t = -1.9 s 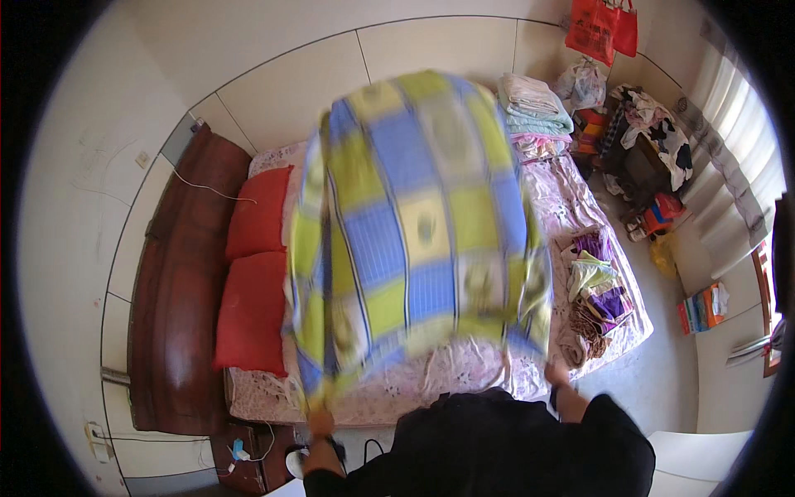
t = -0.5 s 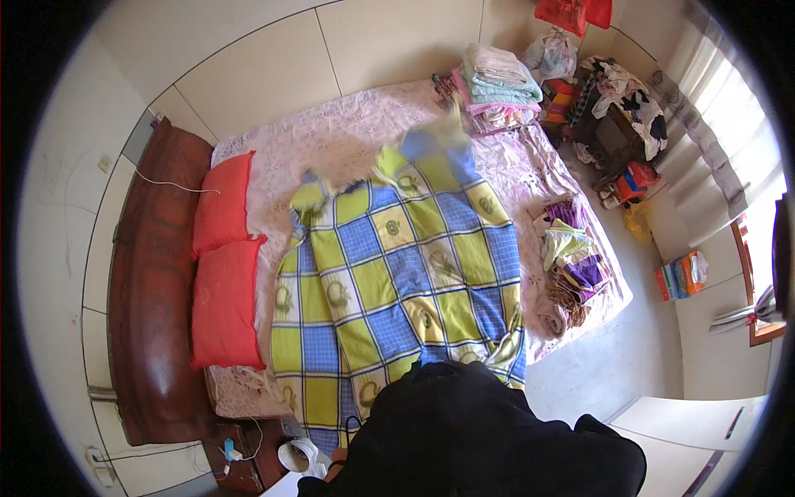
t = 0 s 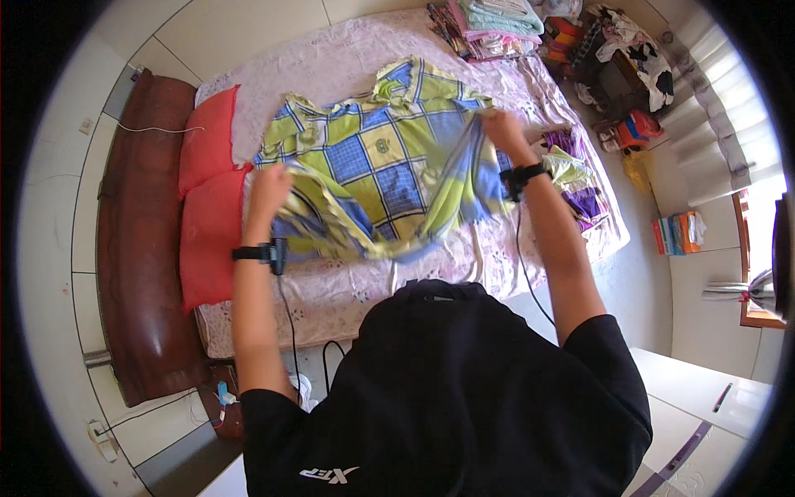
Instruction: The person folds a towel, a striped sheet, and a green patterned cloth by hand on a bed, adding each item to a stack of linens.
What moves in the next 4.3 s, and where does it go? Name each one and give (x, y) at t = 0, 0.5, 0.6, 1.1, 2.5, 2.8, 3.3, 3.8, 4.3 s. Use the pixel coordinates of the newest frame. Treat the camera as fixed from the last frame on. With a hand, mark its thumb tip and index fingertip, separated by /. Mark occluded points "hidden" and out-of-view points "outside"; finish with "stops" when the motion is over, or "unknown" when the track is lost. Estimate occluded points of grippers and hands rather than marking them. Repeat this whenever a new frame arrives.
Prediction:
green and blue checkered sheet: (385, 168) (420, 179) (387, 190) (396, 160) (410, 150) (406, 153) (396, 154) (393, 148) (390, 163)
left hand: (297, 170)/(294, 173) (321, 330)/(316, 327) (357, 310)/(355, 314) (385, 187)/(405, 187) (345, 135)/(346, 128) (329, 136)/(332, 131) (324, 132)/(329, 130) (332, 110)/(338, 109) (414, 243)/(414, 241)
right hand: (493, 121)/(497, 124) (501, 270)/(505, 263) (475, 279)/(476, 273) (410, 189)/(409, 190) (434, 210)/(438, 199) (440, 225)/(446, 211) (448, 256)/(442, 257) (397, 217)/(416, 216) (405, 194)/(408, 217)

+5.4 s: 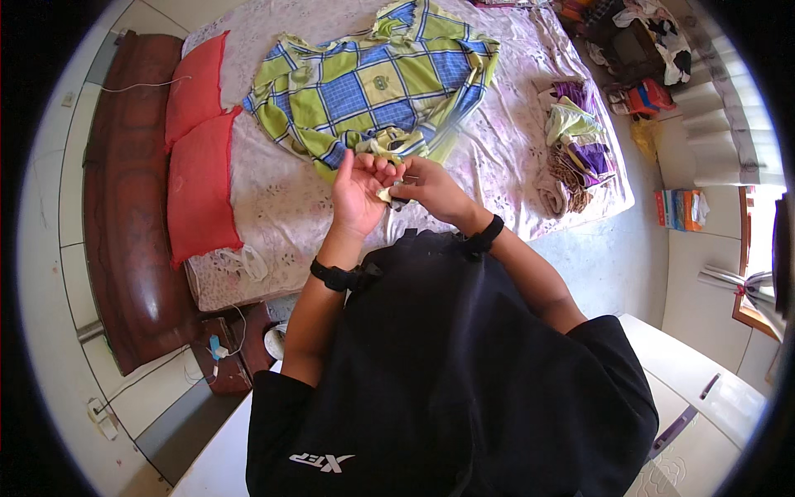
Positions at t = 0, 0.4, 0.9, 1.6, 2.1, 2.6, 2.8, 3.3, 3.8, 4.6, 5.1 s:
green and blue checkered sheet: (379, 93) (378, 95) (376, 95) (383, 91) (379, 89) (383, 97) (404, 110) (415, 138) (460, 164) (410, 135) (392, 154)
left hand: (350, 147)/(371, 161) (361, 152)/(371, 150) (407, 194)/(407, 188) (432, 196)/(426, 192) (425, 201)/(407, 197) (424, 234)/(435, 203) (401, 226)/(407, 207) (372, 232)/(378, 226) (442, 179)/(464, 151) (314, 165)/(304, 151) (306, 267)/(305, 270)
right hand: (396, 188)/(397, 175) (393, 183)/(395, 174) (412, 186)/(421, 181) (429, 179)/(451, 180) (434, 209)/(456, 198) (520, 219)/(554, 215) (600, 226)/(624, 245) (640, 293)/(643, 315) outside (593, 258)/(597, 272) (581, 245)/(583, 249)

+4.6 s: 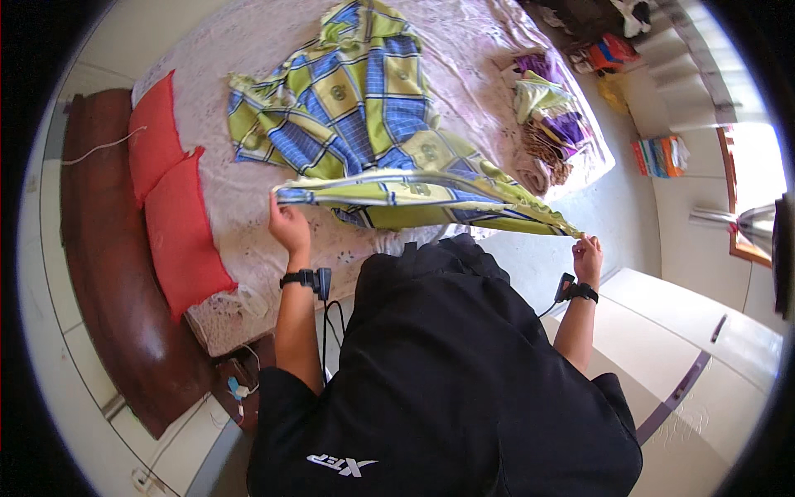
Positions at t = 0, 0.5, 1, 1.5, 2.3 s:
green and blue checkered sheet: (379, 149) (364, 167) (376, 176) (380, 172) (364, 169)
left hand: (289, 200)/(274, 188) (305, 297)/(304, 300) (306, 286)/(303, 291) (288, 253)/(287, 253) (214, 291)/(218, 294)
right hand: (584, 231)/(590, 244) (569, 217)/(572, 221) (609, 197)/(614, 207) (614, 242)/(618, 252) (582, 203)/(591, 211)

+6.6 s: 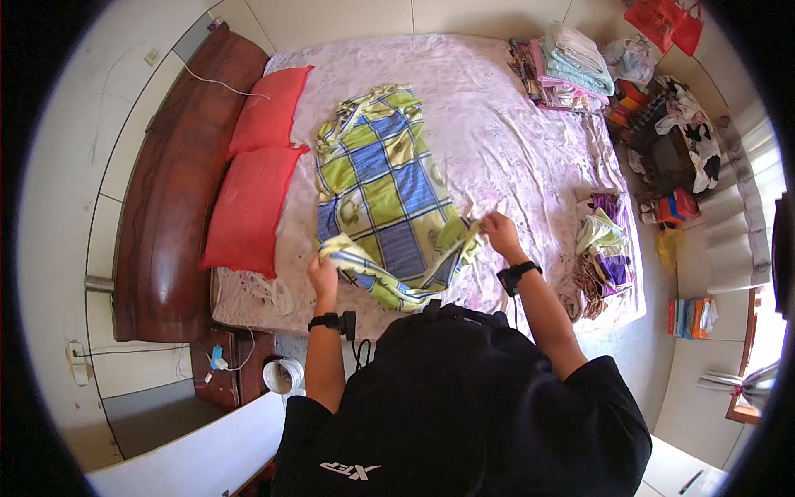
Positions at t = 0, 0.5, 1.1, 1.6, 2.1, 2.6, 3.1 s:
green and blue checkered sheet: (383, 199) (377, 236) (243, 15) (384, 210) (443, 314) (495, 325) (589, 295)
left hand: (328, 252)/(328, 253) (344, 403)/(339, 406) unknown
right hand: (486, 215)/(484, 217) (535, 363)/(537, 361) unknown

